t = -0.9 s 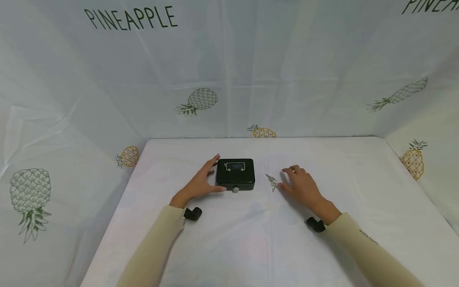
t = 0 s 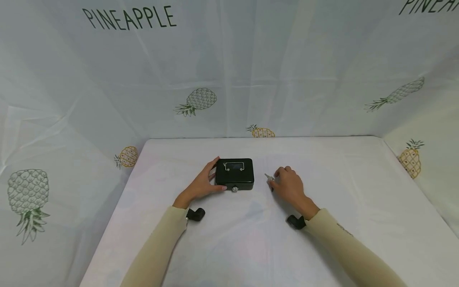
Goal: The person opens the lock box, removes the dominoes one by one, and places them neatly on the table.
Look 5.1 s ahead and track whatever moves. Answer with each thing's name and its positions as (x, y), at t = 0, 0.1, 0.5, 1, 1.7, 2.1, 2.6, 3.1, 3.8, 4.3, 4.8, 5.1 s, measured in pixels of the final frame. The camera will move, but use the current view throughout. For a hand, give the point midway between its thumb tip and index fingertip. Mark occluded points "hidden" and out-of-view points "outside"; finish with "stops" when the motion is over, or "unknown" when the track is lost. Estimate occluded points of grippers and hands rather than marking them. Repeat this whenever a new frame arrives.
small silver keys on a ring: (270, 179) (270, 179) (269, 178) (269, 177) (266, 179) (266, 181) (258, 188) (249, 188) (242, 186) stops
right hand: (275, 182) (275, 182) (273, 181) (275, 179) (273, 183) (273, 187) (263, 193) (252, 193) (247, 193) (242, 191) stops

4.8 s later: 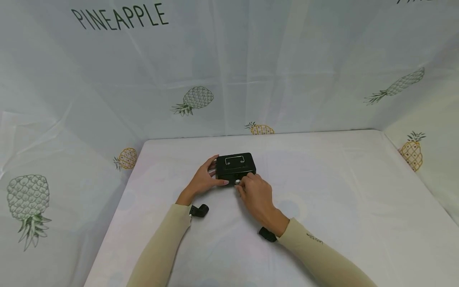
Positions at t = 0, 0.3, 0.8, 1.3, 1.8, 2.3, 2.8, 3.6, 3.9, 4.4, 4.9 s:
small silver keys on a ring: (239, 184) (239, 185) (239, 187) (239, 191) (236, 195) stops
right hand: (239, 190) (239, 191) (243, 190) (243, 193) (252, 191) (253, 176) (247, 176) stops

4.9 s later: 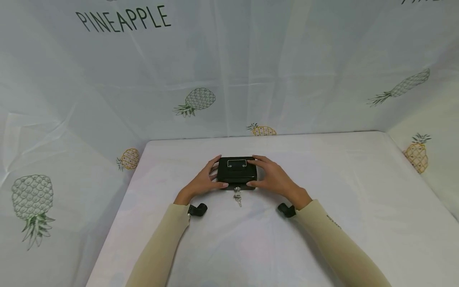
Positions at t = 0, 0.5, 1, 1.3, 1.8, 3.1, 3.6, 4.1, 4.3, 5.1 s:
left hand: (224, 171) (225, 172) (224, 170) (224, 169) (224, 166) (223, 159) (222, 157) stops
right hand: (249, 174) (249, 173) (249, 171) (249, 169) (249, 167) (250, 159) (252, 155) (255, 154) stops

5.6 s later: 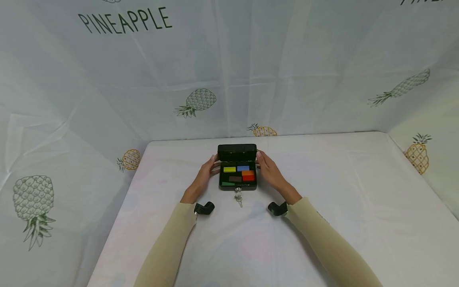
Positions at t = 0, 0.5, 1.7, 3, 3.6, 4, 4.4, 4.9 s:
left hand: (218, 155) (218, 155) (223, 168) (224, 173) stops
right hand: (259, 151) (258, 151) (255, 158) (234, 180) (231, 183) stops

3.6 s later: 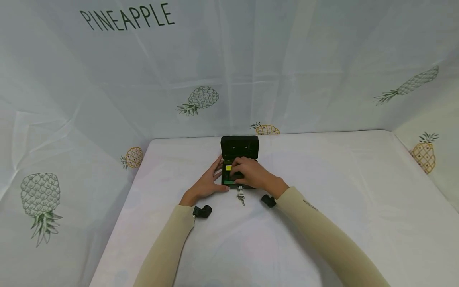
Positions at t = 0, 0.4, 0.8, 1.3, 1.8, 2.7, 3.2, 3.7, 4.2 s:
green domino: (230, 183) (230, 183) (230, 181) (230, 179) (231, 179) (250, 171) (266, 169) (277, 167) (282, 164)
right hand: (233, 182) (232, 182) (231, 182) (232, 182) (232, 181) (251, 174) (268, 172) (280, 171) (286, 168)

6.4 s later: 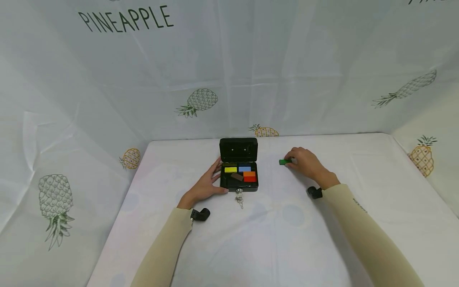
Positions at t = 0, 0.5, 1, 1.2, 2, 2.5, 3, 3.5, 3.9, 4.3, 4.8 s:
dark brown domino: (237, 177) (237, 177) (237, 177) (237, 177) (237, 177) (236, 176) (236, 177) (236, 180) (239, 175) (250, 168) (268, 163)
right hand: (289, 165) (275, 167) (256, 174) (250, 176) (239, 180) (240, 181) (239, 181) (239, 180) (243, 177) (255, 171) (275, 167)

